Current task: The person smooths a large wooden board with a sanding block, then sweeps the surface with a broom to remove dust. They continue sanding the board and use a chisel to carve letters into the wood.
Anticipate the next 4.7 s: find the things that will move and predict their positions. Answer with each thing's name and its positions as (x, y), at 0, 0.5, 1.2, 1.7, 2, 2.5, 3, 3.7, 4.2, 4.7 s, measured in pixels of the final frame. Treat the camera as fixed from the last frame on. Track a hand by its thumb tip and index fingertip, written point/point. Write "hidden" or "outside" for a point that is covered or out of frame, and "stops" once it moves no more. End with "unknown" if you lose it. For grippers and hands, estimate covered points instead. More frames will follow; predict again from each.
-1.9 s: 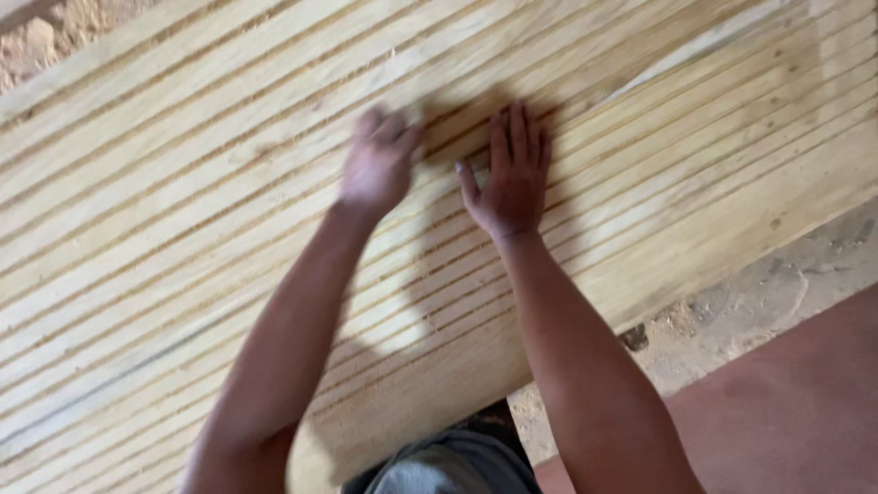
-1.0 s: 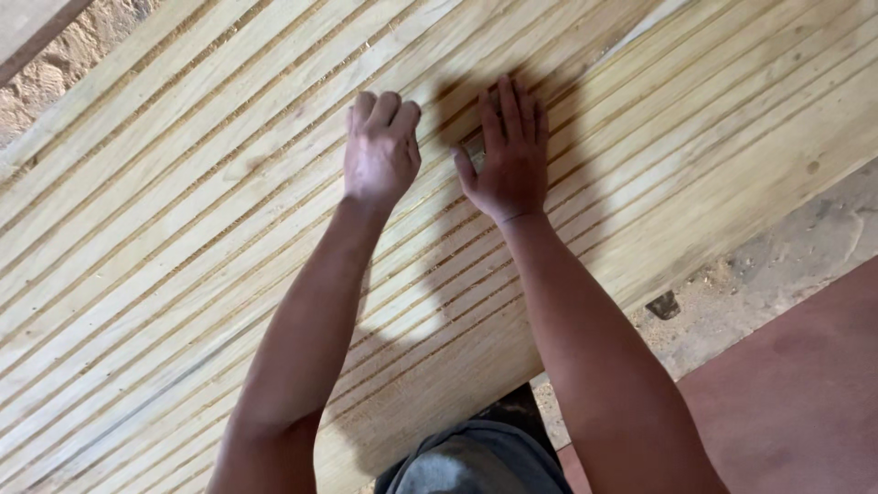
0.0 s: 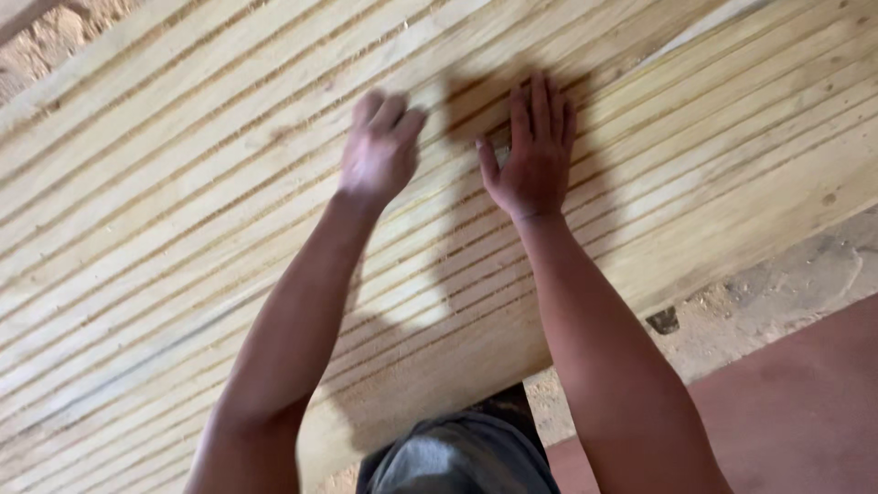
left hand: (405, 142)/(419, 126) (390, 136)/(390, 134) (416, 112)/(425, 108) (446, 97)/(455, 82) (397, 116)/(402, 114) (433, 101)/(443, 97) (457, 93)/(466, 87) (428, 90)/(444, 80) (411, 113)/(429, 107) (415, 121)/(424, 115)
right hand: (481, 139)/(516, 92) (479, 140)/(513, 91) (475, 131)/(513, 80) (478, 126)/(519, 76) (485, 124)/(524, 73) (490, 122)/(534, 68) (499, 123)/(540, 77) (486, 122)/(523, 75) (488, 128)/(524, 79) (490, 132)/(525, 81)

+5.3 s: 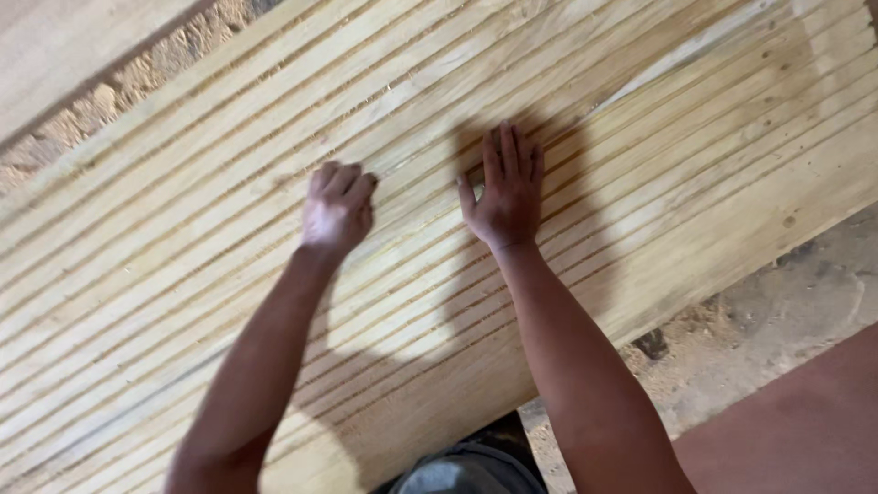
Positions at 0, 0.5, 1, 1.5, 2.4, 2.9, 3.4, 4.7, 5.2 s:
small reddish-brown sanding block: (373, 180) (381, 170) (382, 167) (384, 164) (320, 260) (373, 223) (393, 216) (801, 80) (801, 72)
left hand: (370, 188)/(379, 181) (378, 184)/(382, 179) (394, 171)/(400, 170) (375, 180)/(383, 176) (326, 259)/(320, 257) (357, 223)/(341, 202) (371, 215)/(362, 199) (728, 116)/(682, 80) (737, 94)/(672, 66)
right hand: (461, 177)/(488, 134) (462, 177)/(490, 133) (465, 175)/(491, 133) (462, 174)/(491, 131) (441, 173)/(466, 129) (410, 211)/(422, 162) (404, 226)/(400, 198) (826, 76)/(853, 61) (818, 73)/(855, 60)

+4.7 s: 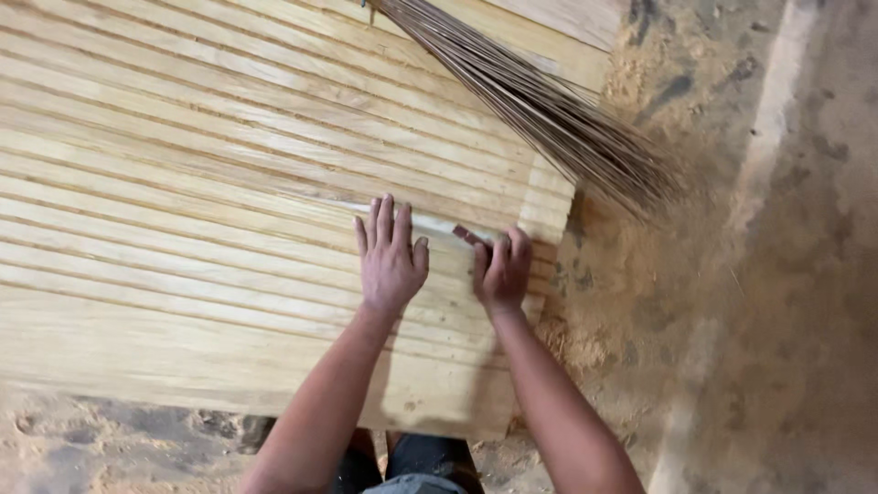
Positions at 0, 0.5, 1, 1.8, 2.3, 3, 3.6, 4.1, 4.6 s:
small reddish-brown sanding block: (469, 237) (463, 227) (465, 217) (487, 231) (448, 297) hidden hidden hidden hidden
stick broom tied with a blue band: (501, 85) (501, 85) (501, 85) (501, 85) (512, 68) (537, 233) (606, 227) (563, 233) (864, 253)
left hand: (424, 235)/(402, 197) (429, 222)/(399, 185) (431, 222)/(403, 187) (478, 241)/(461, 230) (466, 293)/(455, 285) (599, 334)/(566, 302) (433, 486)/outside (456, 453)/(410, 464) (451, 423)/(410, 417)
right hand: (479, 240)/(494, 240) (468, 230)/(488, 234) (473, 230)/(490, 232) (502, 253)/(501, 244) (533, 81)/(537, 60) (669, 292)/(611, 178) (422, 327)/(443, 333) (523, 238)/(566, 254) (594, 252)/(598, 244)

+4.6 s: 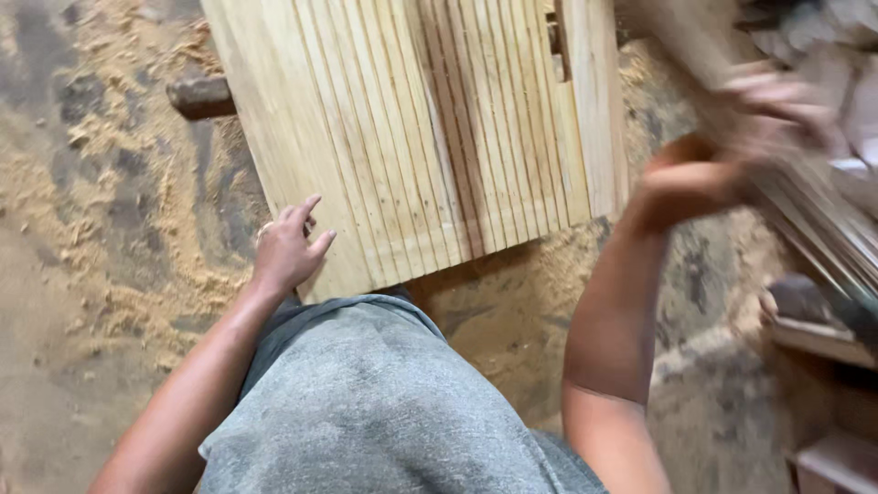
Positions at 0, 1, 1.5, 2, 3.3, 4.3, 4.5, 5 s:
stick broom tied with a blue band: (768, 172) (608, 421) outside outside outside outside outside outside
left hand: (330, 233)/(314, 195) (429, 272)/(469, 251) (324, 77)/outside (267, 21)/outside (381, 1)/outside (261, 54)/(270, 42) stops
right hand: (678, 110)/(691, 100) outside/(780, 485) (658, 116)/(661, 116) outside outside outside outside outside

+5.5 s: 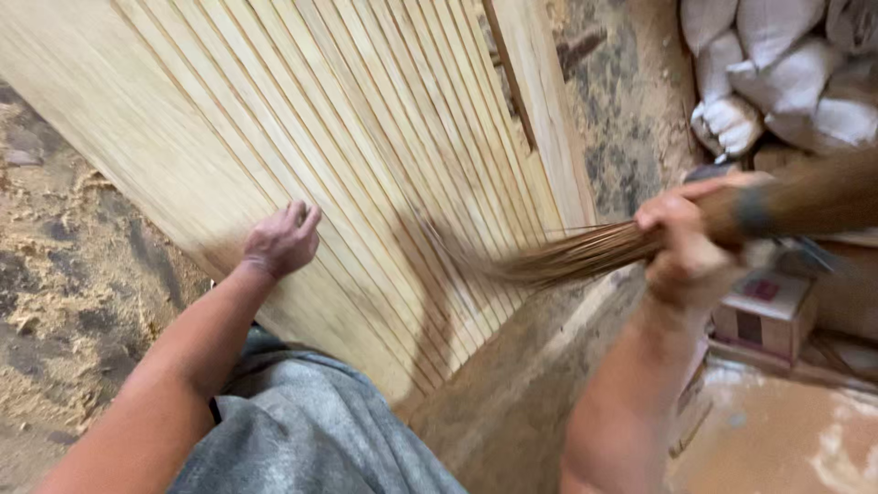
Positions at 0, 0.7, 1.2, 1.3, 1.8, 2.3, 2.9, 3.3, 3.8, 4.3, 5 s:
stick broom tied with a blue band: (631, 243) (659, 194) (670, 203) (695, 160) (679, 160) (755, 147) (748, 173) (704, 269) (708, 258) (631, 240) (648, 375)
left hand: (310, 221)/(313, 203) (309, 216)/(315, 202) (307, 216)/(314, 200) (305, 217)/(313, 202) (308, 219)/(315, 201) (308, 212)/(315, 193) (300, 213)/(306, 195) (303, 211)/(308, 190) (302, 208)/(308, 190) (303, 205)/(309, 187) (299, 205)/(302, 186)
right hand: (726, 219)/(718, 223) (809, 204)/(792, 212) (769, 151)/(764, 161) (872, 189)/(848, 198) (829, 137)/(825, 142) (786, 123)/(792, 124) outside (854, 283)/(834, 261) outside (860, 367)/(835, 368) (761, 372)/(764, 380)

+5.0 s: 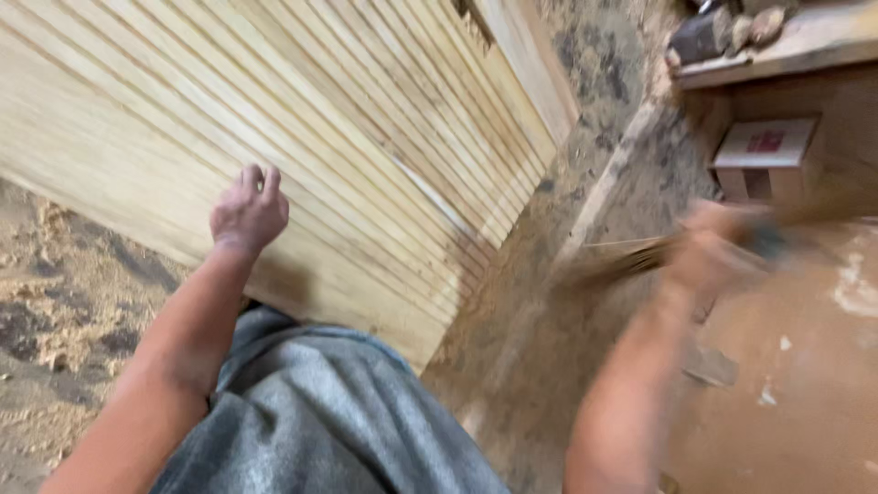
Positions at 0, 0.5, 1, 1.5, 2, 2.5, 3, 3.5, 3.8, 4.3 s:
stick broom tied with a blue band: (658, 257) (621, 247) (573, 243) (616, 277) (710, 312) (511, 223) (472, 123) (464, 102) (115, 374) (230, 85)
left hand: (276, 188)/(272, 169) (255, 185)/(252, 161) (265, 193)/(270, 161) (275, 202)/(267, 169) (422, 270)/(417, 252) (501, 195)/(495, 216) (480, 234)/(464, 197) (392, 231)/(386, 211) (398, 238)/(400, 223) (376, 221)/(381, 218)
right hand: (772, 221)/(777, 228) (779, 258)/(777, 270) (797, 349)/(781, 354) (745, 327)/(738, 333) (738, 313)/(752, 313) (544, 269)/(559, 234) (452, 287)/(472, 254) (419, 207)/(430, 194) (353, 272)/(338, 255) (396, 249)/(405, 219)

